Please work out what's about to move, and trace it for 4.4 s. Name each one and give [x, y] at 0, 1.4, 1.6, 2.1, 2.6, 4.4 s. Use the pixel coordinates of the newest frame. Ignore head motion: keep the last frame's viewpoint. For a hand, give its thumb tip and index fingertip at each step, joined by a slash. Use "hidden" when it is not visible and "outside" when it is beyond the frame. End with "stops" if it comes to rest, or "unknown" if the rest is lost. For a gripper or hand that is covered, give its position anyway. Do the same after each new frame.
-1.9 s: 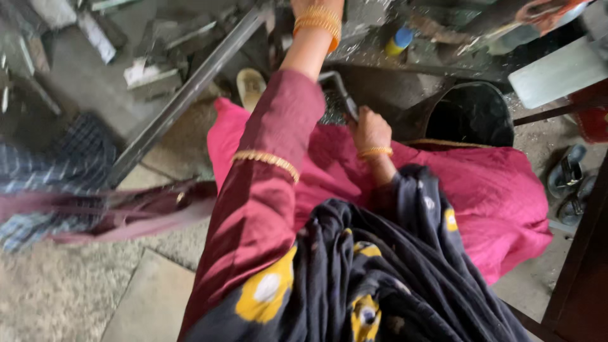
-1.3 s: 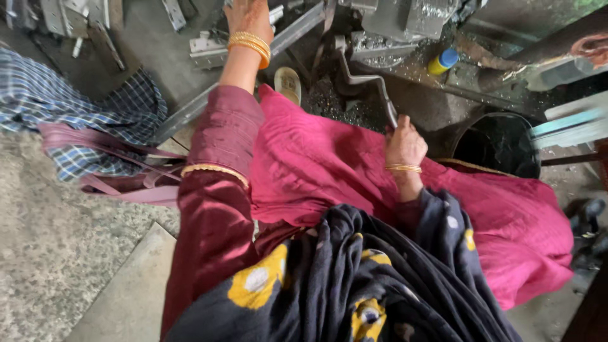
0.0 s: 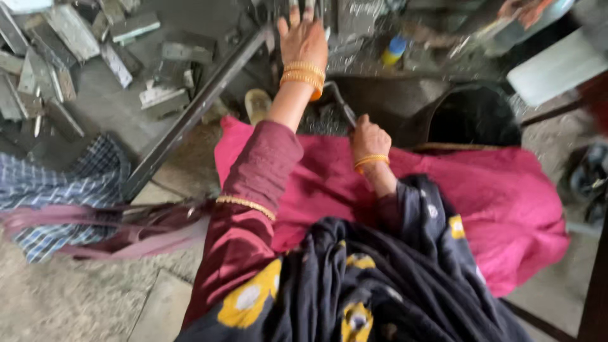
right hand: [358, 126]/[368, 122] [355, 126]/[365, 115] [354, 122]/[363, 110] [354, 122]/[358, 113] [345, 132]/[359, 129] [346, 132]/[360, 125]

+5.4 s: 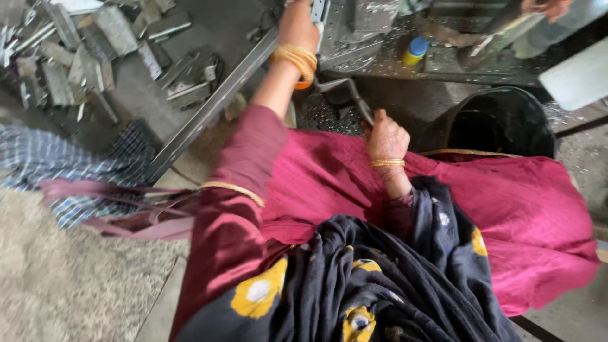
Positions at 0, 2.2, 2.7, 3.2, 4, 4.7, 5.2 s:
steel hinge: [318, 13] [339, 17] outside [341, 17] hidden hidden hidden
left hand: [308, 18]/outside [337, 12]/[331, 14] [347, 3]/outside [341, 45]/[336, 21] [333, 20]/[334, 4] [331, 14]/[330, 12] [343, 7]/[338, 14]
right hand: [363, 123]/[377, 120] [372, 121]/[377, 122] [370, 113]/[378, 111] [374, 112]/[377, 113] [365, 124]/[380, 124] [368, 122]/[380, 123] [367, 117]/[383, 114]

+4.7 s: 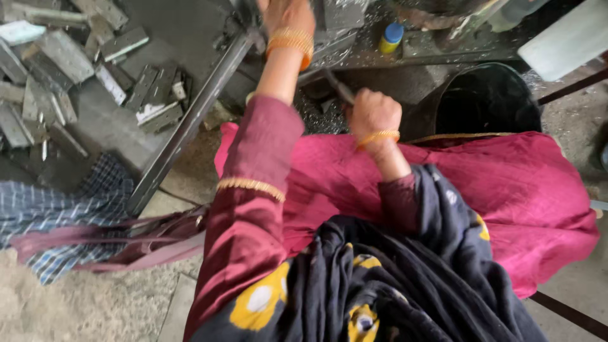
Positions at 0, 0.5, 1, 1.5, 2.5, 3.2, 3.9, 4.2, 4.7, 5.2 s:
bent metal lever handle: [332, 80] [338, 76] [329, 69] [327, 72] [339, 80] [326, 77] [333, 76] [334, 67] [335, 75] [331, 76]
left hand: [299, 1]/outside outside [198, 43]/[186, 44] [183, 60]/[180, 56] [310, 19]/[307, 18] outside unknown
right hand: [354, 112]/[366, 111] [352, 106]/[368, 102] [351, 111]/[368, 106] [348, 109]/[365, 106] [358, 98]/[366, 93] [354, 109]/[366, 109] [351, 106]/[366, 104] [355, 100]/[367, 99] [363, 104]/[366, 102] [358, 96]/[360, 99]

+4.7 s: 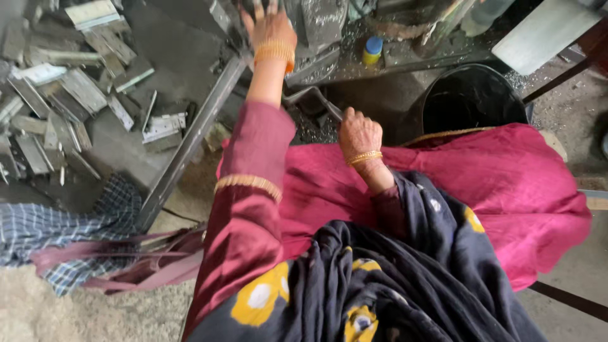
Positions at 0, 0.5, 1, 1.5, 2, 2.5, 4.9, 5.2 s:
left hand: [287, 20]/[279, 2] [289, 23]/[279, 14] [279, 40]/[274, 26] [277, 43]/[264, 38] [297, 71]/[295, 43] [289, 48]/[281, 46] unknown
right hand: [345, 118]/[348, 117] [339, 111]/[342, 114] [342, 112]/[344, 113] [339, 116]/[343, 112] [338, 119]/[344, 113] [341, 120]/[347, 119] [330, 121]/[347, 117] [331, 124]/[344, 118]

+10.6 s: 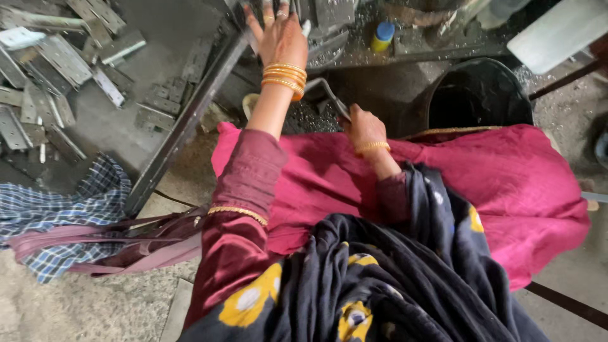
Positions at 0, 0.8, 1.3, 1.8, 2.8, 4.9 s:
steel hinge: hidden hidden hidden hidden [271, 38] [299, 10]
left hand: [293, 27]/[292, 18] [290, 20]/[293, 3] [306, 9]/[303, 20] [302, 22]/[301, 32] [257, 26]/[252, 24] [291, 25]/[292, 22]

